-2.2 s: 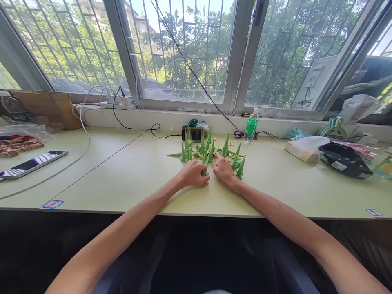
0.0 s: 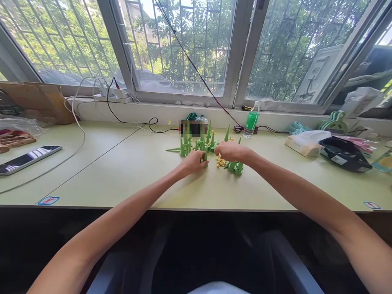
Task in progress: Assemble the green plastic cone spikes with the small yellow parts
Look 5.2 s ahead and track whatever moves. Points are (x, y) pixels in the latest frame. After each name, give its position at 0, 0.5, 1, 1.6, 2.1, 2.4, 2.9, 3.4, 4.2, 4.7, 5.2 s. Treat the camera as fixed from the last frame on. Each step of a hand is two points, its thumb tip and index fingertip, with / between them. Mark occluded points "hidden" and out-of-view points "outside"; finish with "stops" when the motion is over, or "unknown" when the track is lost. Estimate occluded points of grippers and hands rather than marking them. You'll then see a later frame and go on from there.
small yellow plastic part: hidden hidden hidden (210, 148) (208, 154) (208, 154) (207, 155) stops
left hand: (207, 162)/(203, 164) (210, 164)/(203, 166) (209, 164)/(203, 166) (207, 163)/(201, 165) (205, 156)/(200, 162) (204, 155)/(200, 161) (205, 157)/(201, 161) (205, 158)/(206, 156) stops
right hand: (224, 157)/(219, 158) (225, 155)/(218, 157) (221, 158)/(217, 159) (213, 152)/(208, 149) (211, 153)/(208, 152) (211, 154)/(208, 154) (211, 155)/(208, 155) (211, 156)/(208, 158) stops

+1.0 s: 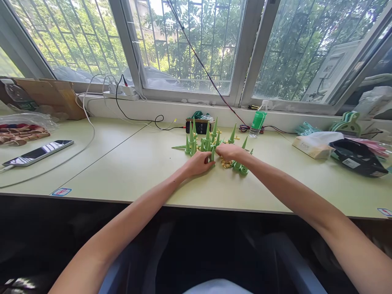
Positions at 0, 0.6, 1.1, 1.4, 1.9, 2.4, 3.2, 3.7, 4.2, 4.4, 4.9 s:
small yellow plastic part: hidden (215, 146) (213, 152) (213, 152) (212, 153) stops
left hand: (214, 163)/(208, 164) (212, 161)/(205, 163) (211, 154)/(205, 160) (209, 154)/(205, 159) (210, 155)/(206, 159) (211, 156)/(211, 154) (209, 155)/(210, 154) (210, 154)/(210, 151) (211, 155)/(211, 152) (211, 155)/(211, 156) (212, 156)/(211, 157)
right hand: (226, 157)/(221, 158) (218, 150)/(213, 147) (216, 151)/(213, 150) (217, 152)/(213, 152) (216, 153)/(213, 153) (216, 154)/(213, 156) stops

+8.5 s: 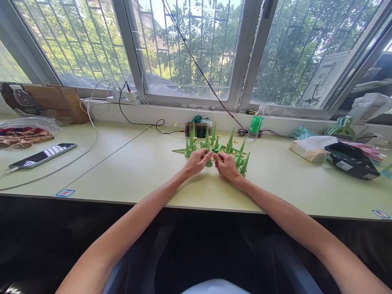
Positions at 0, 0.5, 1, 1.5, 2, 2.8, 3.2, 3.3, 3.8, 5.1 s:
left hand: (213, 153)/(207, 160) (215, 161)/(206, 164) stops
right hand: (213, 153)/(216, 163) (213, 154)/(216, 162) (214, 155)/(218, 162) (213, 156)/(213, 156) (213, 157)/(211, 156) (214, 156)/(212, 158) (215, 156)/(214, 159) (214, 156)/(214, 160) (213, 155)/(212, 158) (213, 155)/(216, 165)

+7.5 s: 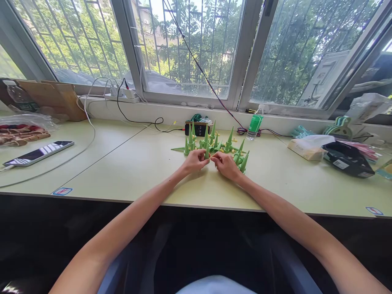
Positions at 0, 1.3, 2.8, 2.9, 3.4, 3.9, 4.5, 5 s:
green plastic cone spike: (207, 154) (209, 155) (212, 160) (212, 161) (212, 160) (213, 154) stops
small yellow plastic part: (211, 158) (214, 156) (216, 155) stops
left hand: (210, 160)/(209, 160) (213, 160)/(207, 163) (214, 155)/(209, 167) (215, 156)/(208, 167) (216, 160)/(207, 165) (215, 159)/(208, 163) (212, 149)/(212, 164) (217, 161)/(214, 158)
right hand: (211, 157)/(212, 162) (215, 153)/(216, 159) (217, 150)/(218, 154) (217, 150)/(218, 154) (218, 149)/(219, 155) stops

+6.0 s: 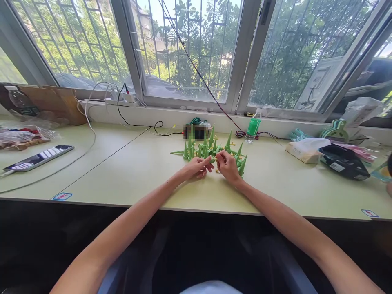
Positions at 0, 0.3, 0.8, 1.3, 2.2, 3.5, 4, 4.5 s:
left hand: (212, 157)/(213, 171) (213, 166)/(209, 171) (215, 167)/(209, 165) (212, 163)/(212, 158) (213, 162)/(211, 165) (213, 158)/(211, 168) (215, 164)/(211, 156) (214, 162)/(213, 154)

